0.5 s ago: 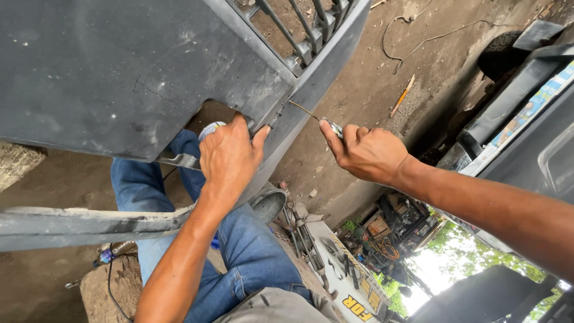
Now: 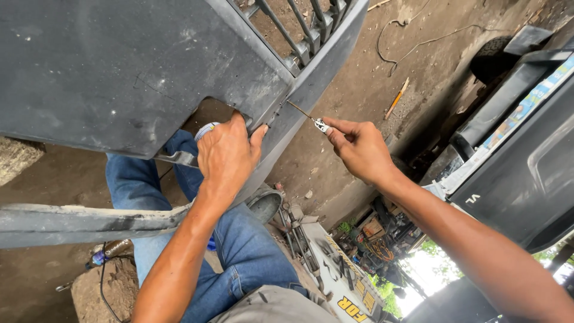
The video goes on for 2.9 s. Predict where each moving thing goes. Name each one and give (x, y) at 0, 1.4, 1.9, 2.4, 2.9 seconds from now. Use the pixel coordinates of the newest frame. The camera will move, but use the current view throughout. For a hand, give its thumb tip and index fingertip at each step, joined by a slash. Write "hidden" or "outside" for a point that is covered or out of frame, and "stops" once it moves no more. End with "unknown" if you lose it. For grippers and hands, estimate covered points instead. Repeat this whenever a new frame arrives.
thin metal tool with white handle: (317, 123) (316, 119) (307, 109) (305, 109) (423, 151)
left hand: (265, 129)/(240, 132) (263, 129)/(238, 132) (266, 129)/(241, 134) (270, 126)/(238, 124) (276, 126)/(246, 123)
right hand: (329, 133)/(324, 121) (330, 123)/(320, 118) (317, 124)/(302, 98) (316, 122)/(325, 113) (436, 168)/(438, 171)

